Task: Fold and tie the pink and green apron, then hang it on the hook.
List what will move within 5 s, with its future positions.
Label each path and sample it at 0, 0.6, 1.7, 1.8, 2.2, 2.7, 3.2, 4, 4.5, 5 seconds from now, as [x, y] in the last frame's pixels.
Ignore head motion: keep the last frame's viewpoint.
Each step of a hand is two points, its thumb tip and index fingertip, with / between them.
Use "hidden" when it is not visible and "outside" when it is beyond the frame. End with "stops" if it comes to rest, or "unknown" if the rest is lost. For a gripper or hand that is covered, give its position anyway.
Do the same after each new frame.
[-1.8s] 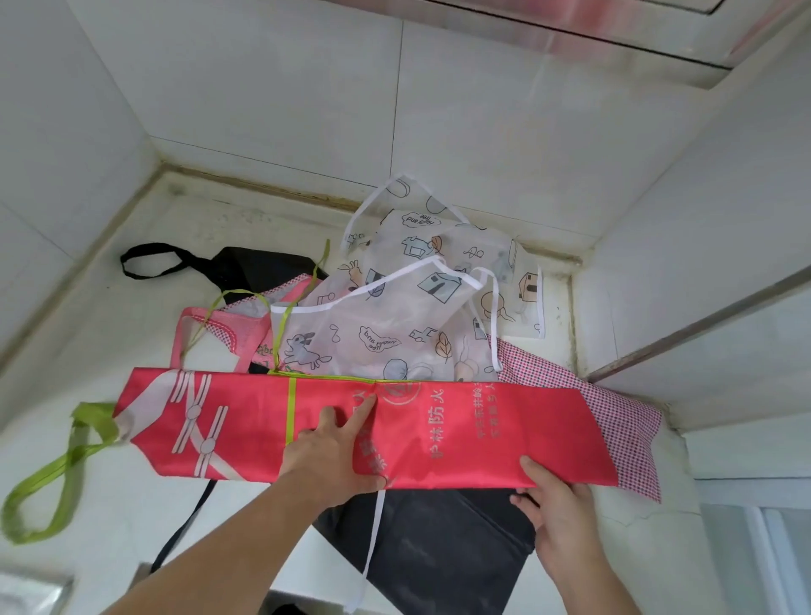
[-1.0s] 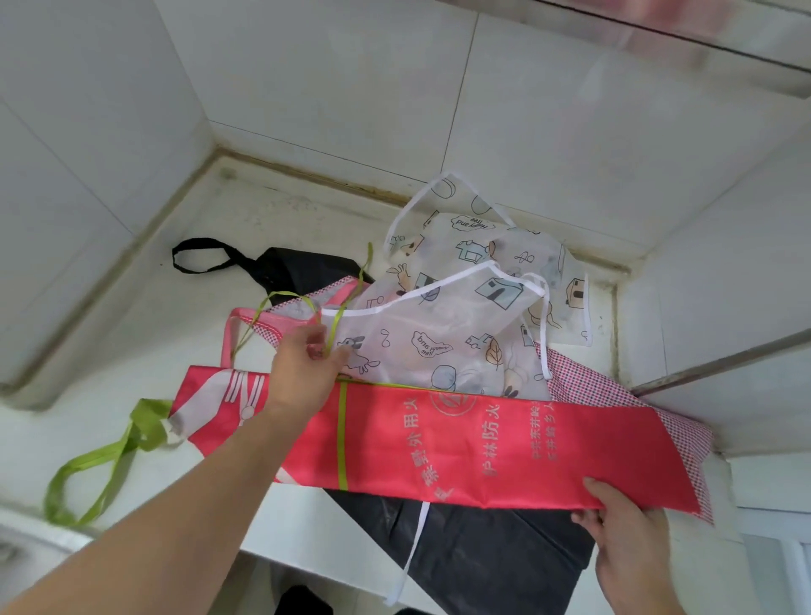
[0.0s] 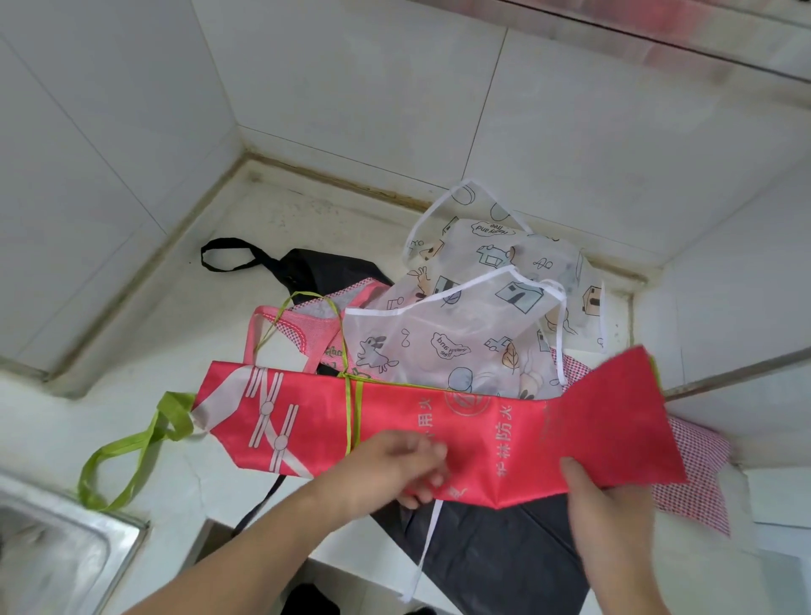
pink and green apron: [437, 429] [334, 428] [322, 423] [326, 433] [355, 435] [357, 443] [361, 452] [334, 445] [306, 427] [296, 443]
left hand: [447, 453]/[441, 475] [260, 399]/[266, 397] [212, 403]/[200, 409] [214, 402]/[200, 409] [156, 416]/[157, 397] [351, 463]/[338, 400] [380, 497]/[373, 400] [332, 481]/[317, 404] [267, 402]/[270, 433] [240, 449]/[234, 431]
right hand: [565, 464]/[572, 455] [435, 518]/[429, 427] [420, 431]/[415, 436] [425, 445]/[423, 455] [455, 447]/[448, 448] [444, 458]/[445, 462] [434, 477]/[433, 461] [373, 460]/[376, 430] [259, 471]/[273, 425] [324, 452]/[349, 430]

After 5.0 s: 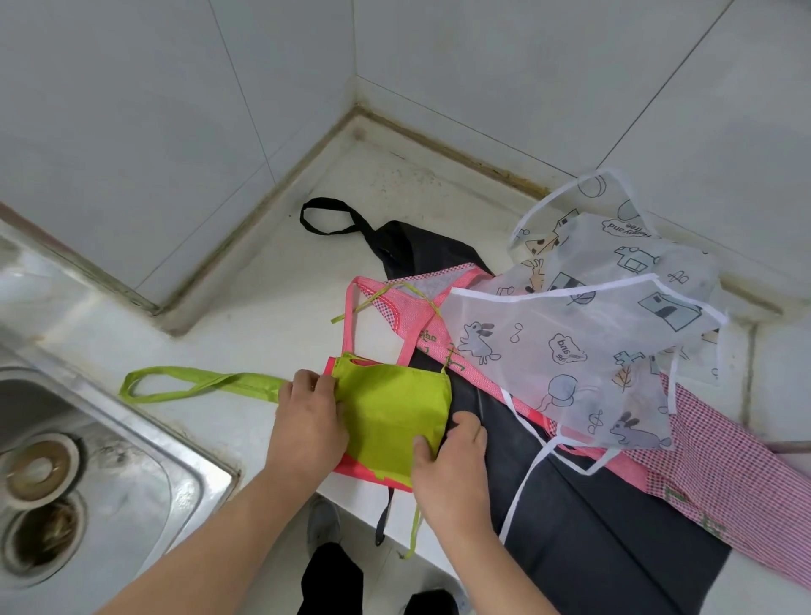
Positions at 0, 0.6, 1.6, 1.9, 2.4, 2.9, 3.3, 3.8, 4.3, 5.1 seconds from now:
pink and green apron: [388, 421] [351, 400] [365, 373] [368, 371] [361, 376] [369, 375] [371, 374] [328, 367] [326, 379] [331, 390]
left hand: [329, 416]/[324, 397] [297, 405]/[294, 401] [306, 381]/[304, 381] [323, 403]/[327, 361] [368, 409]/[331, 363] [379, 407]/[343, 360] [381, 424]/[361, 378] [342, 359]/[345, 363] [310, 388]/[305, 380] [315, 386]/[288, 361]
right hand: [419, 437]/[445, 419] [391, 396]/[388, 383] [397, 343]/[408, 351] [402, 355]/[411, 346] [391, 390]/[386, 341] [423, 420]/[430, 415] [408, 394]/[419, 401] [328, 431]/[329, 380] [341, 442]/[330, 402] [362, 495]/[350, 467]

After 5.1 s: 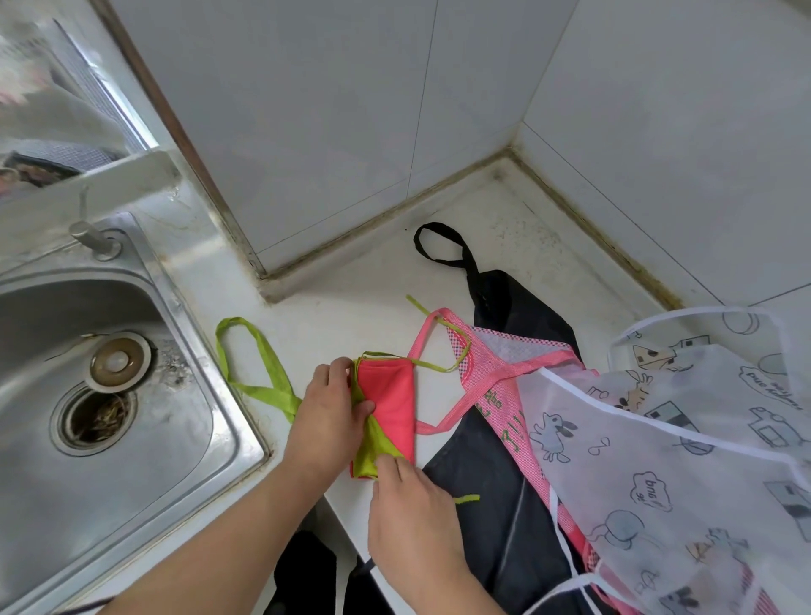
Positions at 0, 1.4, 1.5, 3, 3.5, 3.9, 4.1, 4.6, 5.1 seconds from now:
pink and green apron: [383, 415] [415, 418] [421, 416] [554, 502] [457, 423] [458, 349] [424, 269] [556, 424] [495, 238]
left hand: [368, 403]/[354, 368] [408, 413]/[431, 412] [417, 407]/[426, 408] [540, 484]/[527, 424] [473, 399]/[474, 380] [442, 314]/[418, 335] [411, 282]/[396, 282] [503, 370]/[484, 330] [491, 275]/[448, 266]
right hand: [372, 534]/[373, 502] [423, 411]/[425, 407] [430, 409]/[433, 404] [546, 443]/[590, 507] [521, 483]/[517, 476] [713, 553]/[690, 587] [658, 521]/[675, 590] outside [564, 524]/[548, 452]

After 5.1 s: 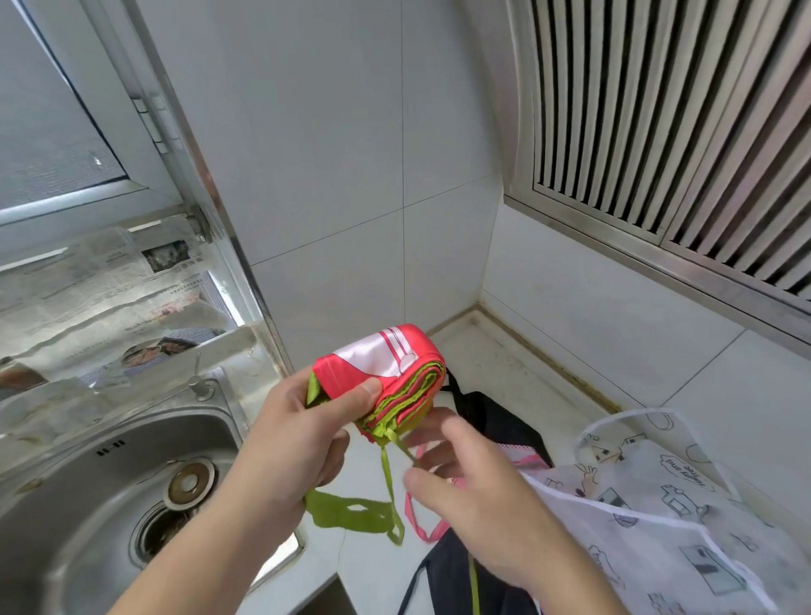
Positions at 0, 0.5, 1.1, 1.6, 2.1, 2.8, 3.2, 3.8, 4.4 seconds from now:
pink and green apron: [379, 380] [394, 388] [372, 382] [372, 380] [379, 378] [432, 485] [409, 411] [401, 395] [388, 403]
left hand: [373, 390]/[370, 389] [409, 415]/[399, 407] [379, 392]/[372, 389] [375, 395]/[367, 377] [382, 391]/[374, 372] [428, 488]/[423, 472] [413, 416]/[417, 393] [408, 394]/[401, 379] [392, 405]/[383, 382]
right hand: [406, 469]/[403, 447] [413, 422]/[396, 424] [450, 440]/[448, 457] [464, 445]/[460, 462] [468, 443]/[464, 463] [453, 415]/[452, 442] [430, 453]/[429, 481] [399, 490]/[405, 488] [455, 477]/[451, 521]

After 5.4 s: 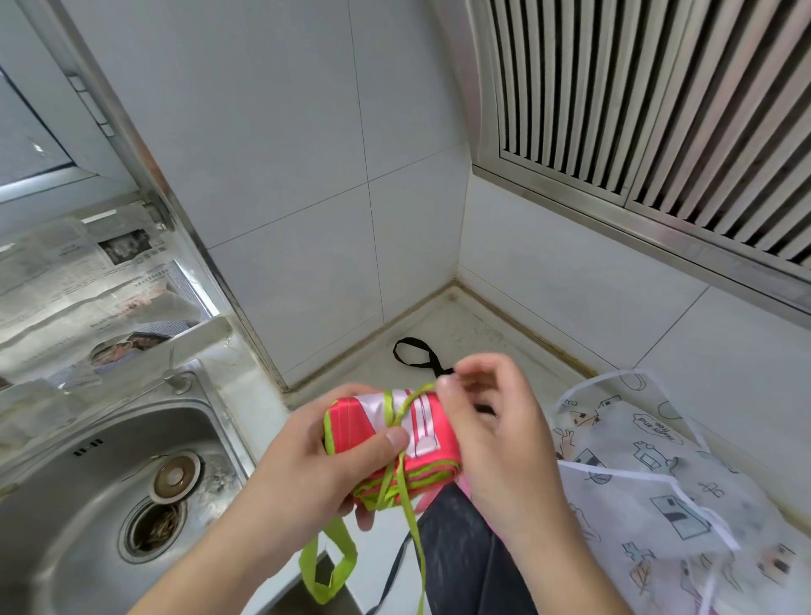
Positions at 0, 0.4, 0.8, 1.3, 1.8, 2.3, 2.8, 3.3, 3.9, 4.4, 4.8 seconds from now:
pink and green apron: [393, 443] [376, 407] [367, 404] [368, 417] [396, 434] [406, 456] [405, 500] [421, 534] [422, 476] [421, 466] [435, 501]
left hand: [407, 431]/[402, 412] [383, 400]/[378, 383] [373, 394]/[369, 382] [372, 403]/[380, 415] [388, 410]/[420, 431] [394, 461]/[416, 426] [394, 453]/[406, 467] [439, 477]/[436, 481] [396, 449]/[404, 458] [406, 452]/[435, 479] [451, 527]/[409, 505]
right hand: [442, 383]/[448, 380] [417, 450]/[407, 464] [405, 483]/[411, 514] [411, 525]/[428, 551] [428, 487]/[414, 488] [464, 507]/[467, 519] [467, 540]/[445, 555] [431, 532]/[464, 521] [479, 458]/[489, 481] [453, 498]/[461, 458] [446, 532]/[461, 487]

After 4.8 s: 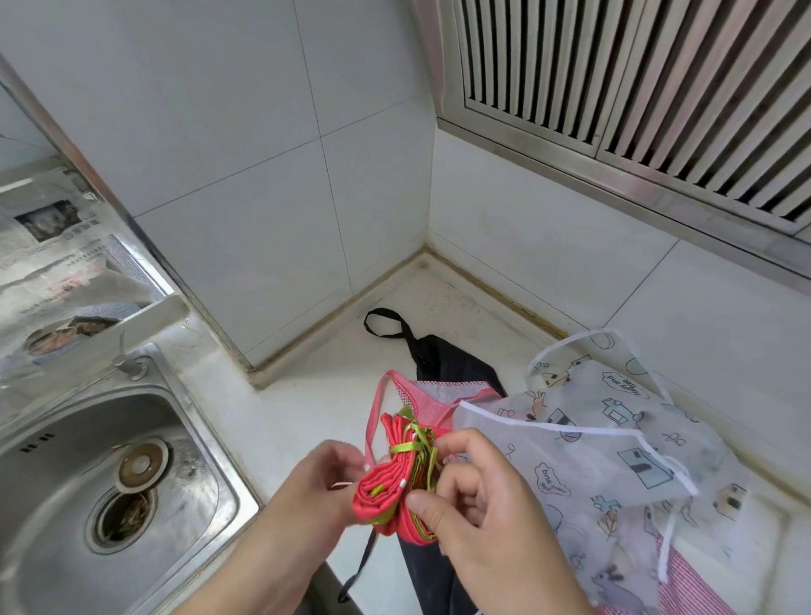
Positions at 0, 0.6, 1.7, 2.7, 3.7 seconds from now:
pink and green apron: [400, 478] [408, 490] [387, 533] [385, 471] [375, 464]
left hand: [418, 503]/[377, 481] [414, 506]/[415, 461] [417, 561]/[417, 488] [393, 508]/[379, 464] [387, 486]/[374, 448]
right hand: [410, 511]/[426, 462] [436, 487]/[434, 465] [382, 501]/[373, 497] [442, 429]/[439, 478] [416, 506]/[407, 530]

